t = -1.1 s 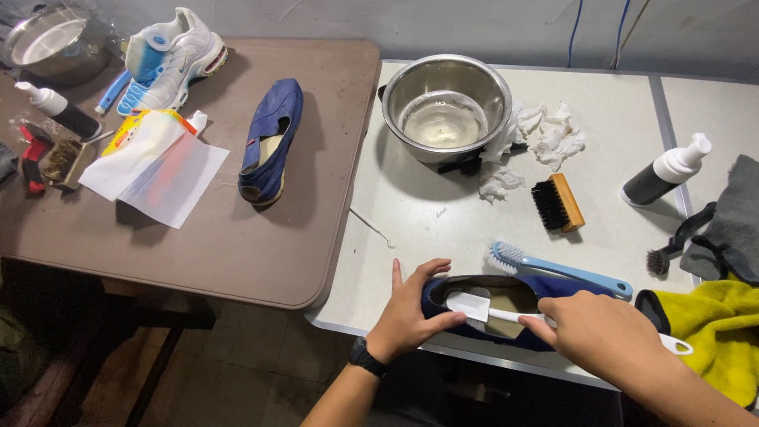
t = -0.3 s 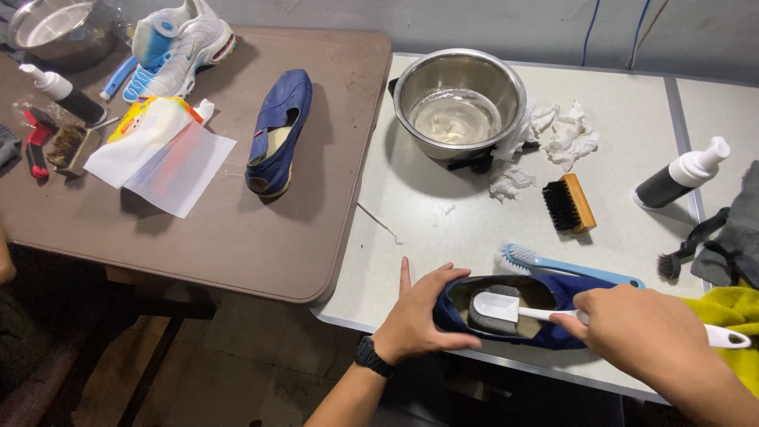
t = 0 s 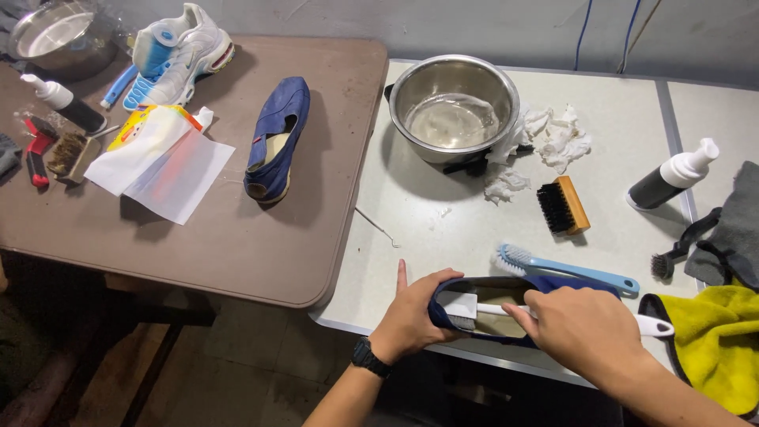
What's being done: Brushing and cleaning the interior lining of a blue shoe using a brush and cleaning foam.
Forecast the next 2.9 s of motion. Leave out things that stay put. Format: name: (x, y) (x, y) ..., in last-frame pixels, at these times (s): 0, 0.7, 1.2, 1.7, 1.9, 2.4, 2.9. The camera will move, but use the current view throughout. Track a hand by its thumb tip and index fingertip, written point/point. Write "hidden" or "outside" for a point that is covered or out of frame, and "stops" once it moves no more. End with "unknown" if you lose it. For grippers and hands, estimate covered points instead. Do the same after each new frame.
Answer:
white long-handled sponge brush: (543, 316) (568, 330) (526, 316) (524, 308) (559, 315) (527, 318) (534, 331)
left hand: (471, 334)/(462, 276) (466, 342)/(454, 268) (465, 342)/(454, 264) (465, 341)/(456, 266) (464, 341)/(455, 264) (462, 344)/(456, 267) (466, 349)/(460, 269)
right hand: (509, 309)/(546, 321) (529, 320)/(567, 339) (490, 310)/(531, 326) (489, 305)/(524, 315) (519, 313)/(545, 325) (487, 316)/(520, 322) (494, 323)/(526, 338)

